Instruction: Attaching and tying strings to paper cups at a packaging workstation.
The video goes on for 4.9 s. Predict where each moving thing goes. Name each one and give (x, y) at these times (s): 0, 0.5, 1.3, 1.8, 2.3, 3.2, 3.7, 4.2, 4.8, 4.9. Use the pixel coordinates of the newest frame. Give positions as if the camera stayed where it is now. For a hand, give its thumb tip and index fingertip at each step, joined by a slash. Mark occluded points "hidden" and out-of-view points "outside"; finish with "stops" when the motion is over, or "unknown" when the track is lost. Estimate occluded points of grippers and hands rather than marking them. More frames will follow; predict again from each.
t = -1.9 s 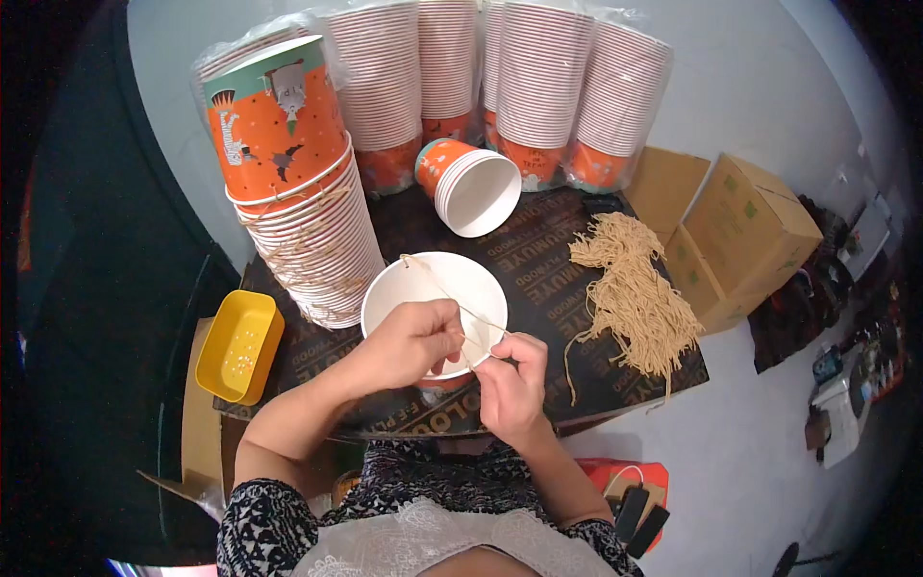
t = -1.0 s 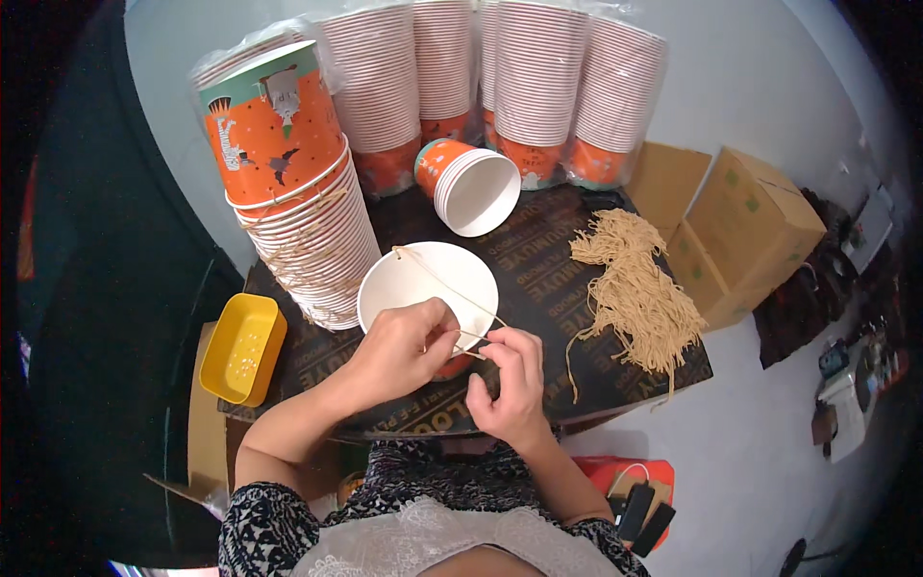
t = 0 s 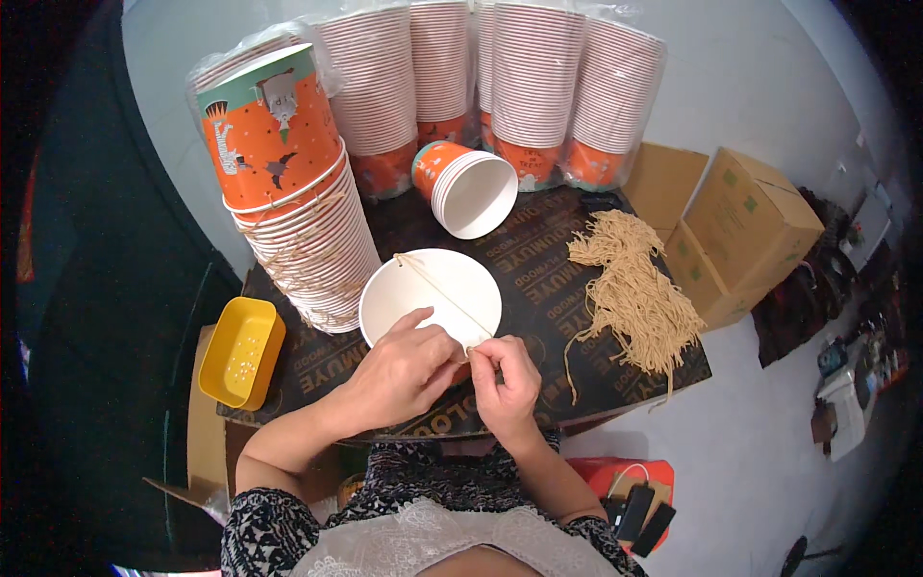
orange paper cup: (430, 313) (431, 314) (433, 314) (435, 314) (445, 311) (142, 265) (217, 71) (263, 121) (273, 130) (273, 130)
left hand: (454, 368)/(450, 362) (463, 364)/(456, 361) (455, 357)/(457, 351) (449, 357)/(444, 356) (416, 322)/(407, 301) (115, 219)/(116, 220) (314, 46)/(309, 40) (295, 41)/(276, 7) (448, 204)/(438, 191) (441, 195)/(432, 186)
right hand: (472, 353)/(481, 353) (480, 355)/(480, 353) (471, 356)/(471, 354) (477, 365)/(480, 356) (479, 384)/(485, 379) (529, 381)/(523, 377) (522, 388)/(516, 383) (516, 390)/(511, 385) stops

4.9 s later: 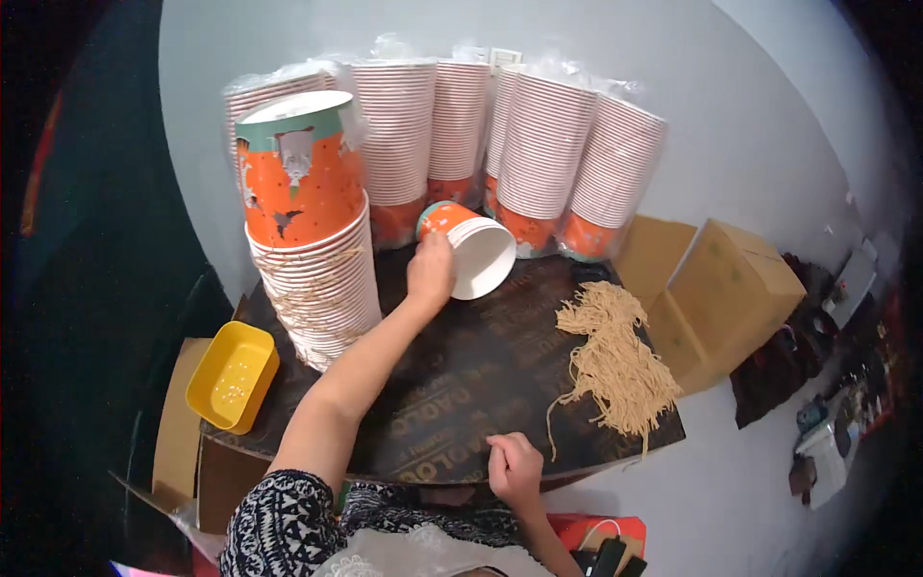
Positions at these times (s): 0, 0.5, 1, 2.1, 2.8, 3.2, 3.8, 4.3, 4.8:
orange paper cup: (479, 260) (460, 275) (460, 285) (465, 328) (467, 347) (434, 378) (435, 378) (435, 375) (444, 371)
short stack of nested orange paper cups: (454, 234) (447, 237) (472, 250) stops
left hand: (445, 255)/(438, 246) (415, 277)/(409, 268) (421, 300)/(418, 304) (411, 346)/(416, 366) (437, 358)/(437, 349) (444, 404)/(450, 384) (449, 416)/(447, 406) (449, 421)/(442, 411) (283, 363)/(277, 363)
right hand: (495, 447)/(492, 440) (495, 447)/(492, 440) (500, 431)/(497, 427) (527, 423)/(525, 412) (470, 407)/(472, 398) (472, 417)/(466, 410) (464, 421)/(461, 407) (453, 426)/(455, 422) (465, 421)/(466, 417)

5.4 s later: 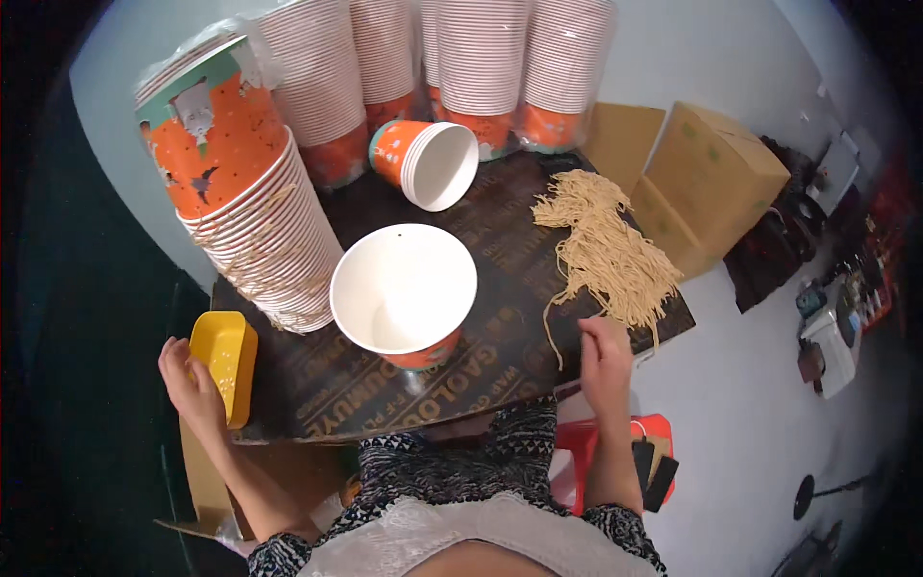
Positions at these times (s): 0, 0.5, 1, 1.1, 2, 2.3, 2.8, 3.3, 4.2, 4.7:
tan string: hidden hidden hidden hidden hidden hidden hidden (529, 302) (468, 367) (476, 367)
small bunch of tan strings: hidden hidden hidden hidden (607, 261) (576, 298) (547, 321) stops
left hand: (191, 355)/(186, 342) (394, 407)/(401, 408) (466, 408)/(462, 408) (468, 407)/(464, 407) (461, 397)/(462, 401) (461, 395)/(461, 401) (459, 395)/(460, 404) (461, 395)/(461, 401) (452, 386)/(459, 388) (433, 398)/(433, 404)
right hand: (584, 337)/(583, 325) (579, 298)/(584, 295) (581, 316)/(574, 318) (598, 288)/(597, 290) (611, 234)/(604, 227) (600, 307)/(577, 276) (580, 305)/(579, 306) (532, 282)/(530, 277) (485, 360)/(485, 358) (521, 342)/(521, 339)

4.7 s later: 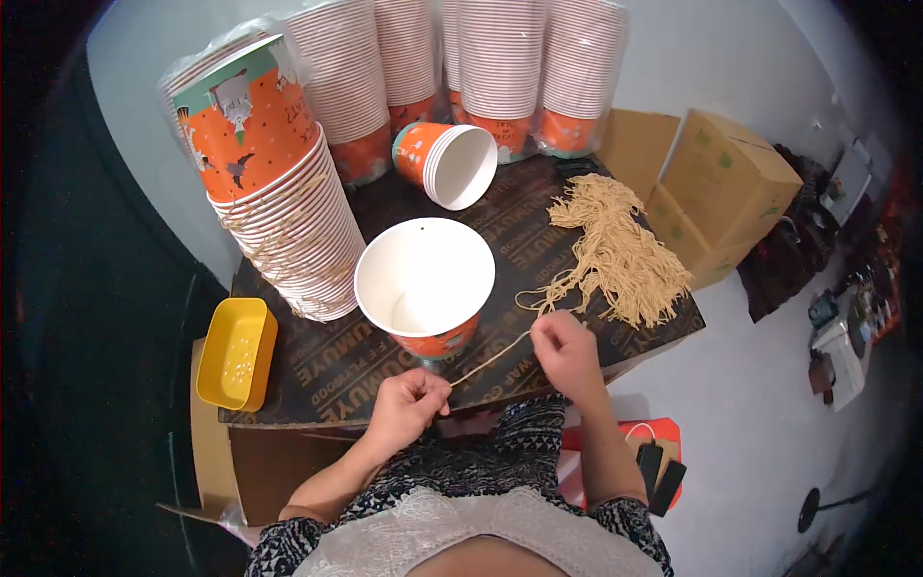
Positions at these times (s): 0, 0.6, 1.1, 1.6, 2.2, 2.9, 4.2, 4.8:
orange paper cup: (425, 287) (425, 287) (419, 297) (420, 305) (420, 304) (419, 304) (412, 297) (417, 291)
tan string: (490, 359) (452, 380) (467, 366) (469, 363) (468, 360) (464, 355) stops
left hand: (447, 388)/(447, 394) (421, 370)/(417, 365) (407, 353)/(404, 345) (410, 356)/(404, 352) (419, 341)/(419, 337) (448, 348)/(458, 348) (439, 317)/(426, 320) (442, 325)/(442, 309)
right hand: (534, 336)/(535, 333) (452, 383)/(458, 384) (464, 366)/(474, 377) (468, 367)/(479, 378) (465, 362)/(477, 374) (460, 356)/(470, 360) (470, 352)/(467, 350) (477, 355)/(475, 356)

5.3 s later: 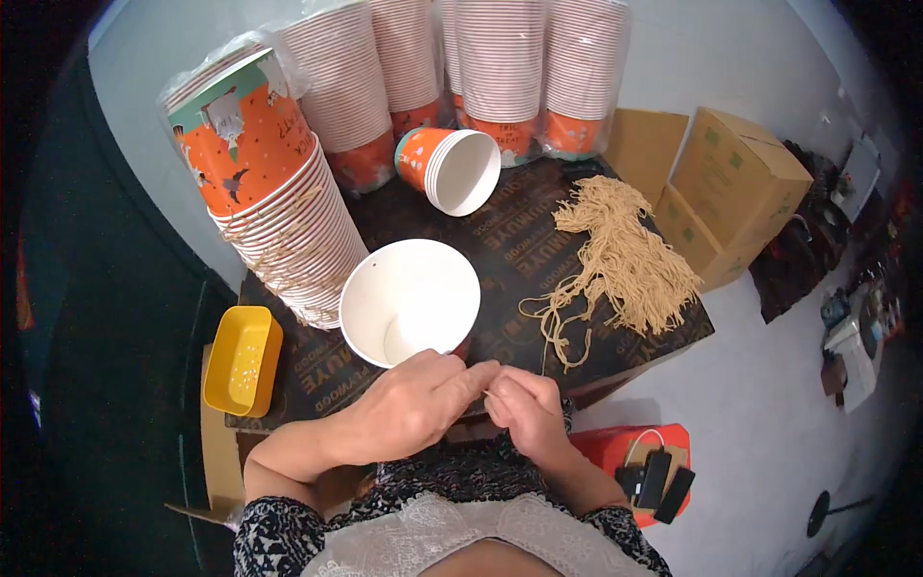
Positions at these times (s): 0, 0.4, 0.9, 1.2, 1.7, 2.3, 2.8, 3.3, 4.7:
orange paper cup: (411, 306) (411, 306) (411, 306) (411, 306) (411, 306) (385, 304) (395, 310) (399, 308) (420, 300)
tan string: (487, 392) (465, 405) (465, 412) (458, 397) (457, 390) (450, 372) (462, 366) (459, 367) (469, 358)
left hand: (471, 410)/(493, 371) (439, 412)/(439, 405) (445, 404)/(440, 399) (447, 403)/(437, 398) (446, 395)/(432, 403) (392, 372)/(380, 348) (413, 380)/(402, 370) (403, 369)/(397, 362) (431, 356)/(450, 329)
right hand: (487, 389)/(475, 383) (483, 395)/(472, 382) (472, 389)/(461, 373) (461, 401)/(462, 397) (459, 397)/(463, 397) (450, 374)/(458, 381) (462, 366)/(472, 376) (457, 365)/(466, 375) (471, 357)/(476, 365)

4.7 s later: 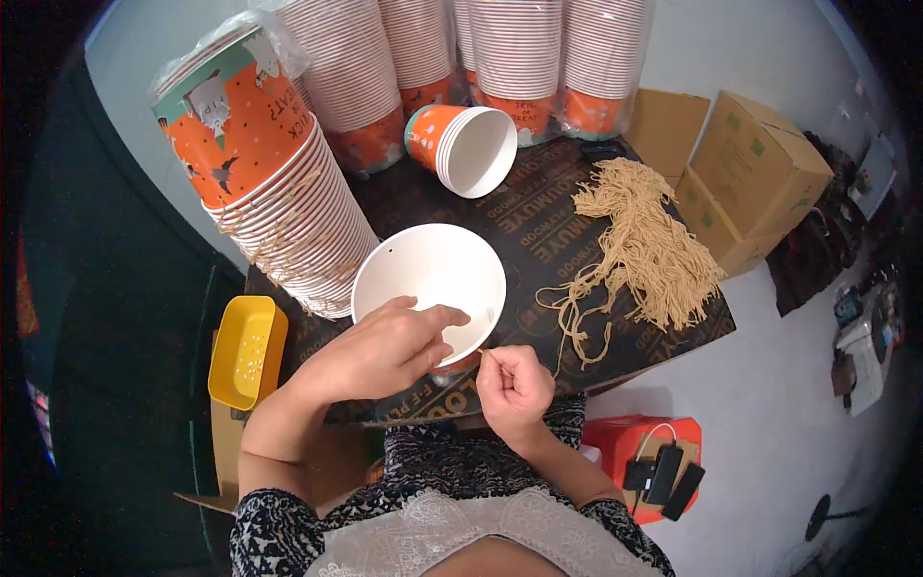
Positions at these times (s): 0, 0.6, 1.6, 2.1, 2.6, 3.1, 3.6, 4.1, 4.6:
tan string: (483, 352) (481, 350) (478, 348) (469, 331) (463, 335) (496, 351) stops
left hand: (442, 351)/(463, 322) (463, 347)/(473, 339) (470, 328)/(462, 344) (459, 297)/(466, 300) (428, 304)/(440, 289) (421, 337)/(424, 335) (463, 354)/(478, 343) (461, 348)/(461, 348) (432, 338)/(427, 337)
right hand: (485, 352)/(490, 360) (474, 353)/(485, 355) (486, 352)/(482, 355) (489, 353)/(485, 352) (497, 354)/(491, 357) (524, 353)/(514, 357) (505, 356)/(498, 359) (508, 359)/(500, 362) (546, 360)/(536, 364)

